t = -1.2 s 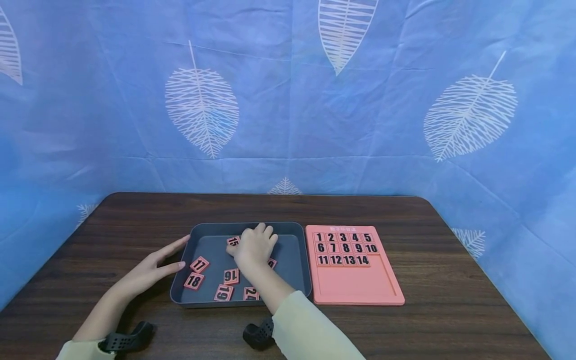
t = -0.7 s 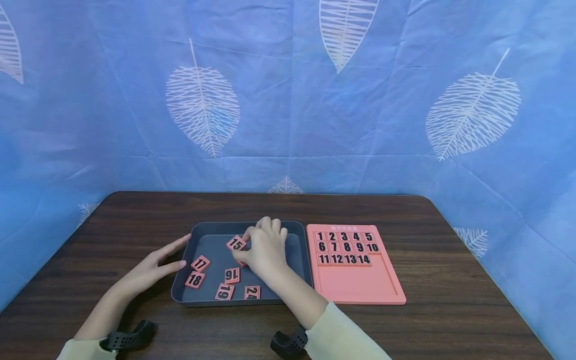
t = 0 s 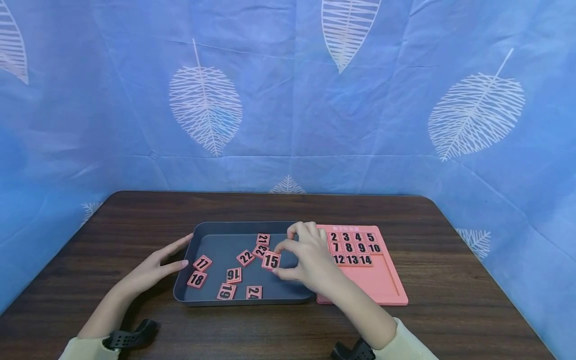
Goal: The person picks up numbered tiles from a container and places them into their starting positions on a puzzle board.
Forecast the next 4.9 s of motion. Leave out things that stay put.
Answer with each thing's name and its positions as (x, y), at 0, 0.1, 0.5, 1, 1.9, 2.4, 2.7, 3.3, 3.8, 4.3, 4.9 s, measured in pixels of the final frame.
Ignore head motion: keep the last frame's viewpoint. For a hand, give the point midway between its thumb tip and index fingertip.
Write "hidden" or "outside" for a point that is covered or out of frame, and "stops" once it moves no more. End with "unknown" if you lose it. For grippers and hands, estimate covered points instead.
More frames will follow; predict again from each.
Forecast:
pink number 15 tile: (271, 261) (281, 262) (320, 270) (358, 262) (380, 259) stops
right hand: (280, 263) (290, 265) (329, 272) (367, 264) (389, 261) (384, 259) (371, 255) (311, 260) (267, 266) (244, 271) (239, 275)

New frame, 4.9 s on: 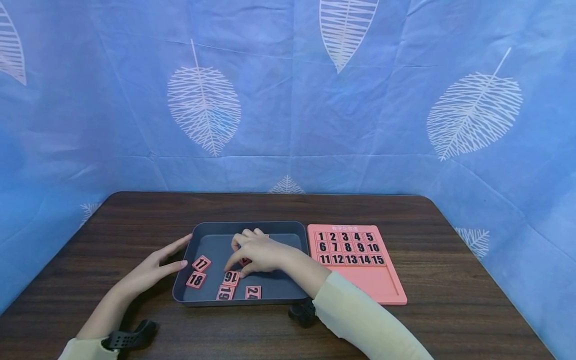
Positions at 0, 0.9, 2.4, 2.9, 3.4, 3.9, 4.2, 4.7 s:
pink number 16 tile: (231, 278) (251, 259) (331, 271) stops
right hand: (238, 275) (262, 263) (340, 280) (338, 283) (338, 277) (313, 266) (289, 265) (251, 271)

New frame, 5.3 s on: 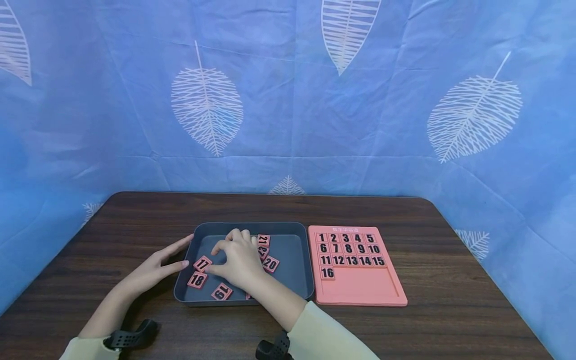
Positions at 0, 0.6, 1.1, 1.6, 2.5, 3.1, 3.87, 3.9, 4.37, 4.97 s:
pink number 17 tile: (203, 264) (202, 263) (203, 264) (208, 265) (234, 268) (277, 272) (329, 273) (331, 273) (342, 272) (341, 273)
right hand: (215, 263) (209, 263) (211, 266) (212, 269) (243, 271) (286, 274) (338, 274) (340, 274) (350, 273) (349, 273)

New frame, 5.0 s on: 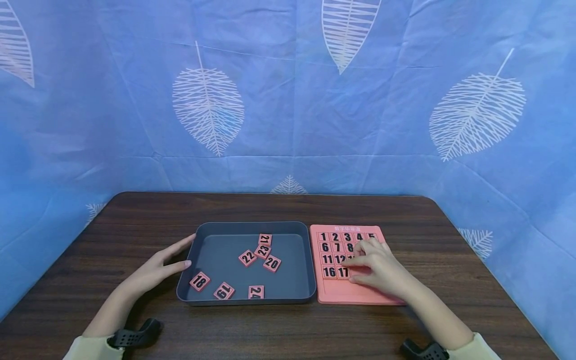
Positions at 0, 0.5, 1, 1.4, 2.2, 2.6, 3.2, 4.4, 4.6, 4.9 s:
pink number 18 tile: (200, 281) (200, 281) (200, 281) (200, 281) (200, 281) (200, 281) (200, 281) (244, 280) (262, 280) (288, 280)
right hand: (351, 273) (342, 269) (293, 260) (255, 268) (207, 284) (205, 287) (208, 287) (255, 283) (273, 282) (298, 282)

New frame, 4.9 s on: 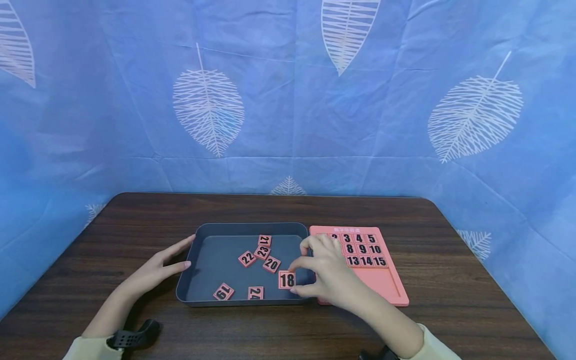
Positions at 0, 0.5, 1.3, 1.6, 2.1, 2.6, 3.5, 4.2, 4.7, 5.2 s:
pink number 18 tile: (287, 280) (329, 275) (359, 273) stops
right hand: (297, 283) (338, 277) (369, 275) (366, 274) (365, 275) (355, 274) (288, 271) (254, 277) (233, 289) (231, 294)

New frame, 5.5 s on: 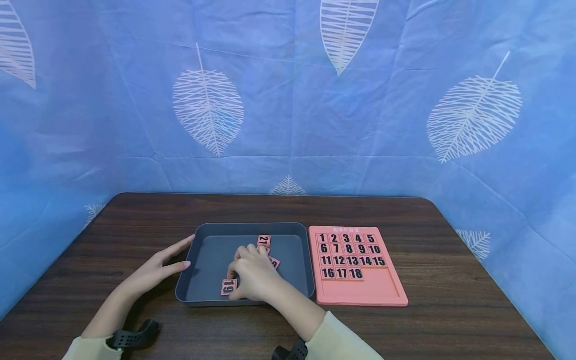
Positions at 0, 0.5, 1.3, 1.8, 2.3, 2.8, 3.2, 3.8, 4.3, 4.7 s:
pink number 19 tile: (229, 287) (235, 284) (278, 281) (319, 274) (356, 273) (374, 274) (374, 274) (370, 274) (369, 273) hidden
right hand: (235, 292) (241, 286) (284, 281) (325, 276) (359, 276) (379, 272) (378, 272) (373, 271) (370, 260) (331, 261)

